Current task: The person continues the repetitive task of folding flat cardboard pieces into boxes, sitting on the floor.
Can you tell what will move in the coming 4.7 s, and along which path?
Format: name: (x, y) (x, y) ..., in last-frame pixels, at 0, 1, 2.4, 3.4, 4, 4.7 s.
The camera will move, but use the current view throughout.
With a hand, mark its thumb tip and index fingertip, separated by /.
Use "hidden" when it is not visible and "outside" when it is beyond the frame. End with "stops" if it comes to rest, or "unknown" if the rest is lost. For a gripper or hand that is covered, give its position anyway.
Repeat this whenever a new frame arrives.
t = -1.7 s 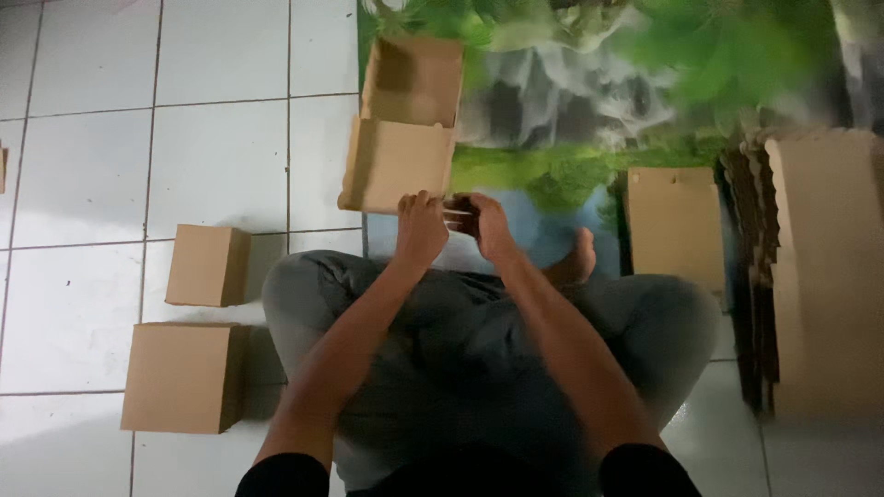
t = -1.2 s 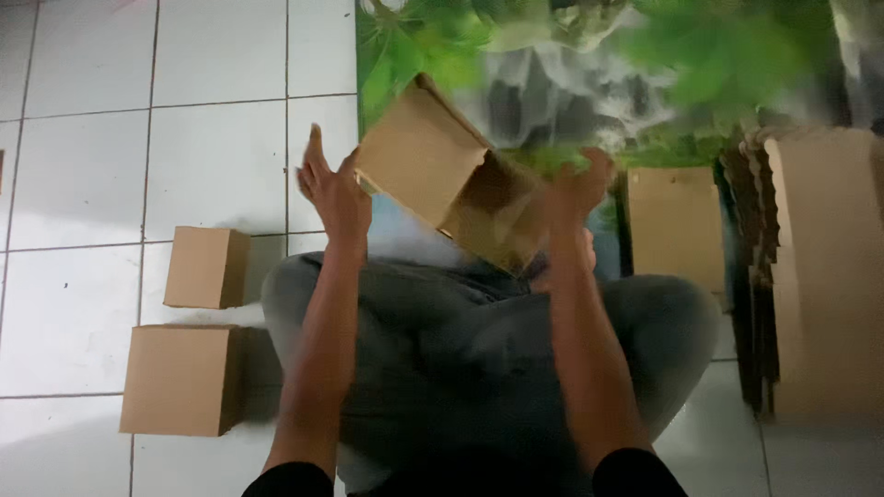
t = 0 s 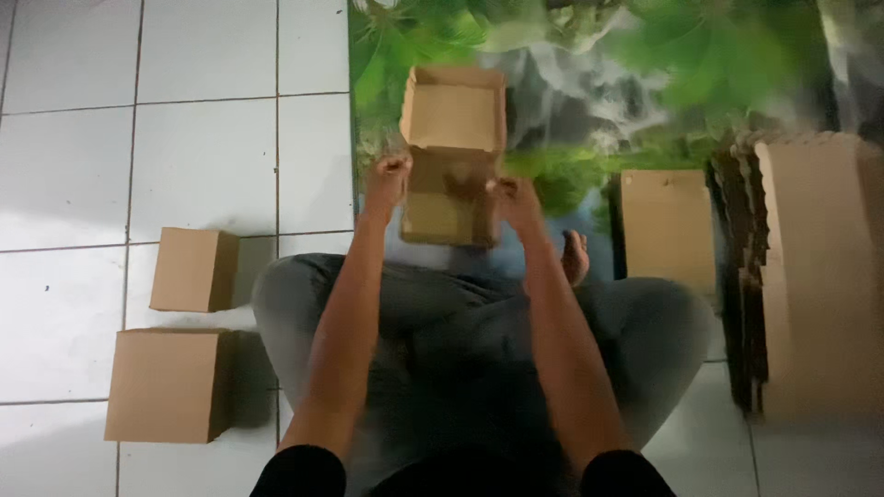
brown cardboard box with hinged lid: (452, 163) (459, 184) (456, 181) (457, 159) stops
left hand: (407, 160)/(404, 154) (406, 153)/(402, 147) (419, 176)/(400, 175) (421, 187)/(412, 191) (420, 188)/(408, 190) (429, 190)/(412, 172)
right hand: (494, 186)/(492, 190) (522, 165)/(514, 160) (498, 189)/(508, 175) (506, 190)/(504, 194) (505, 187)/(506, 191) (502, 196)/(507, 194)

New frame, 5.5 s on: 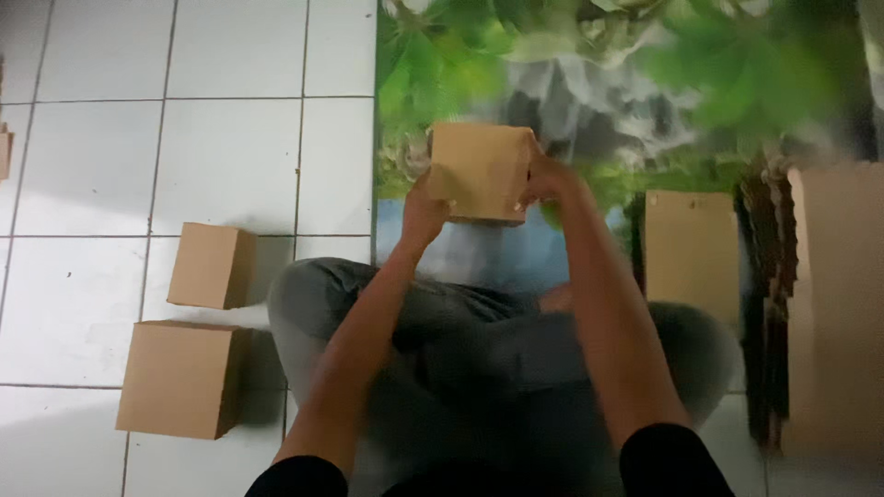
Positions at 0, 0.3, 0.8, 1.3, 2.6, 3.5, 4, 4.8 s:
brown cardboard box with hinged lid: (479, 171) (479, 169) (482, 174) (482, 190) (650, 205) (163, 411) stops
left hand: (449, 200)/(434, 168) (451, 199)/(433, 167) (455, 201)/(431, 175) (440, 221)/(431, 206) (541, 233)/(536, 222) (481, 260)/(450, 241) (557, 298)/(555, 292) (673, 272)/(670, 253)
right hand: (512, 204)/(526, 138) (505, 179)/(524, 124) (511, 212)/(520, 201) (517, 227)/(520, 235) (657, 249)/(643, 245) (591, 238)/(579, 234) (582, 260)/(565, 247) (659, 274)/(716, 254)

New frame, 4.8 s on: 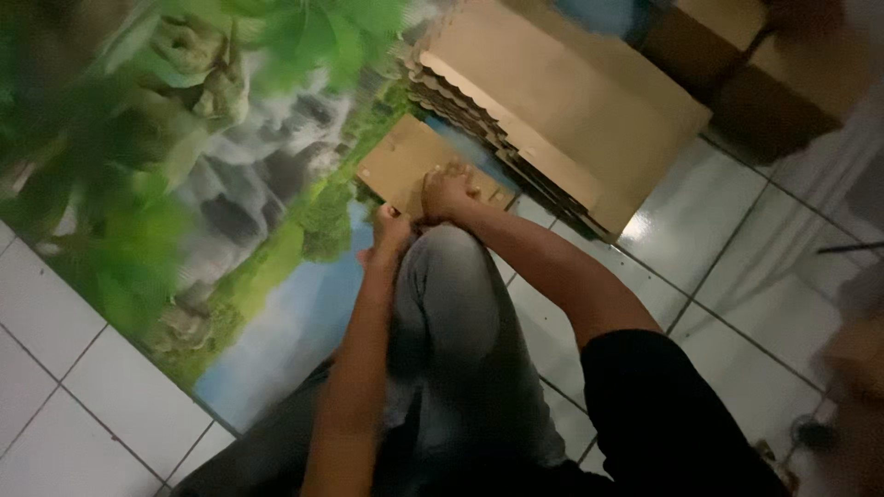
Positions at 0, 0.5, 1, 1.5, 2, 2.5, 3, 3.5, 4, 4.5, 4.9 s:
flat scalloped cardboard box blank: (428, 168) (422, 170) (417, 173) (272, 235) (249, 352) (260, 337) (203, 355) (213, 339) (242, 332) (248, 331) (267, 317)
left hand: (414, 216)/(405, 201) (401, 227)/(390, 199) (417, 232)/(393, 203) (277, 307)/(228, 313) (235, 373)/(197, 381) (247, 402)/(208, 392) (169, 401)/(151, 425) (148, 387)/(149, 371) (281, 362)/(277, 349) (274, 377)/(240, 352) (288, 362)/(267, 348)
right hand: (421, 216)/(437, 164) (412, 212)/(434, 166) (434, 164)/(443, 170) (292, 224)/(271, 199) (270, 352)/(247, 318) (280, 352)/(266, 322) (276, 373)/(276, 352) (292, 381)/(272, 355) (292, 395)/(303, 378) (259, 350)/(246, 328) (225, 370)/(220, 349)

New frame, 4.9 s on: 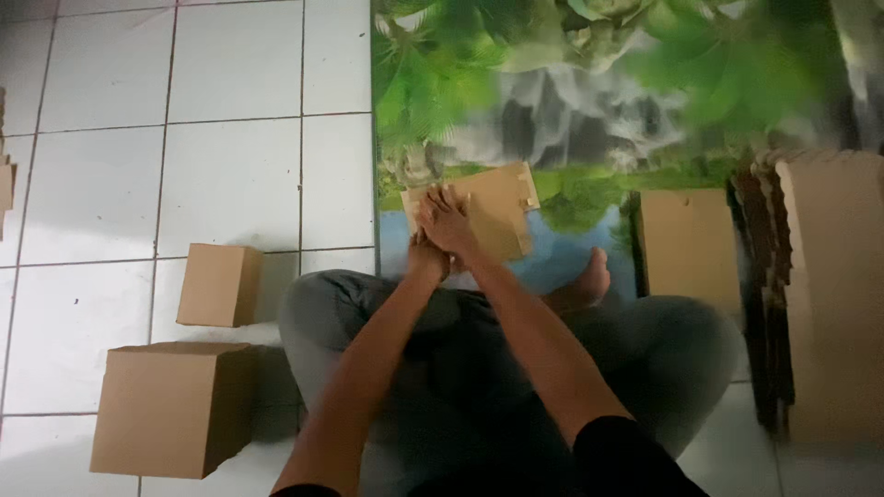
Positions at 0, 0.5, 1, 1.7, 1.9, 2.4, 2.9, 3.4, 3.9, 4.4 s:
flat scalloped cardboard box blank: (472, 215) (470, 225) (465, 223) (458, 224) (461, 226) (464, 221) (460, 226) (467, 227) (466, 237) (468, 208)
left hand: (452, 258)/(446, 234) (459, 248)/(449, 214) (457, 205)/(452, 185) (425, 200)/(408, 179) (431, 200)/(409, 181) (448, 199)/(427, 176) (423, 202)/(401, 181) (425, 196)/(400, 182) (446, 214)/(421, 193) (425, 201)/(398, 185)
right hand: (422, 221)/(428, 204) (488, 193)/(503, 171) (492, 201)/(505, 180) (458, 205)/(465, 195) (491, 195)/(503, 181) (494, 196)/(508, 179) (423, 204)/(424, 184) (506, 226)/(524, 192) (507, 249)/(509, 255) (492, 219)/(496, 223)

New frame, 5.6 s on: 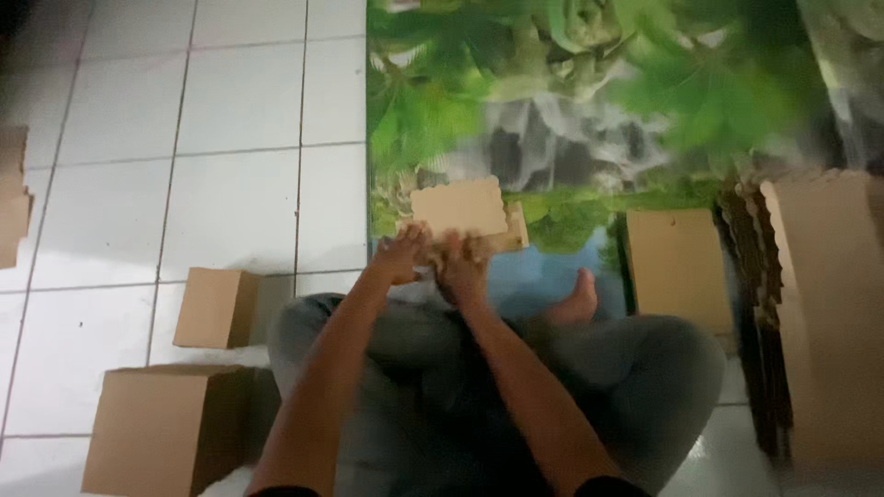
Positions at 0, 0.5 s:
right hand: (435, 259)/(454, 234) (421, 261)/(435, 234)

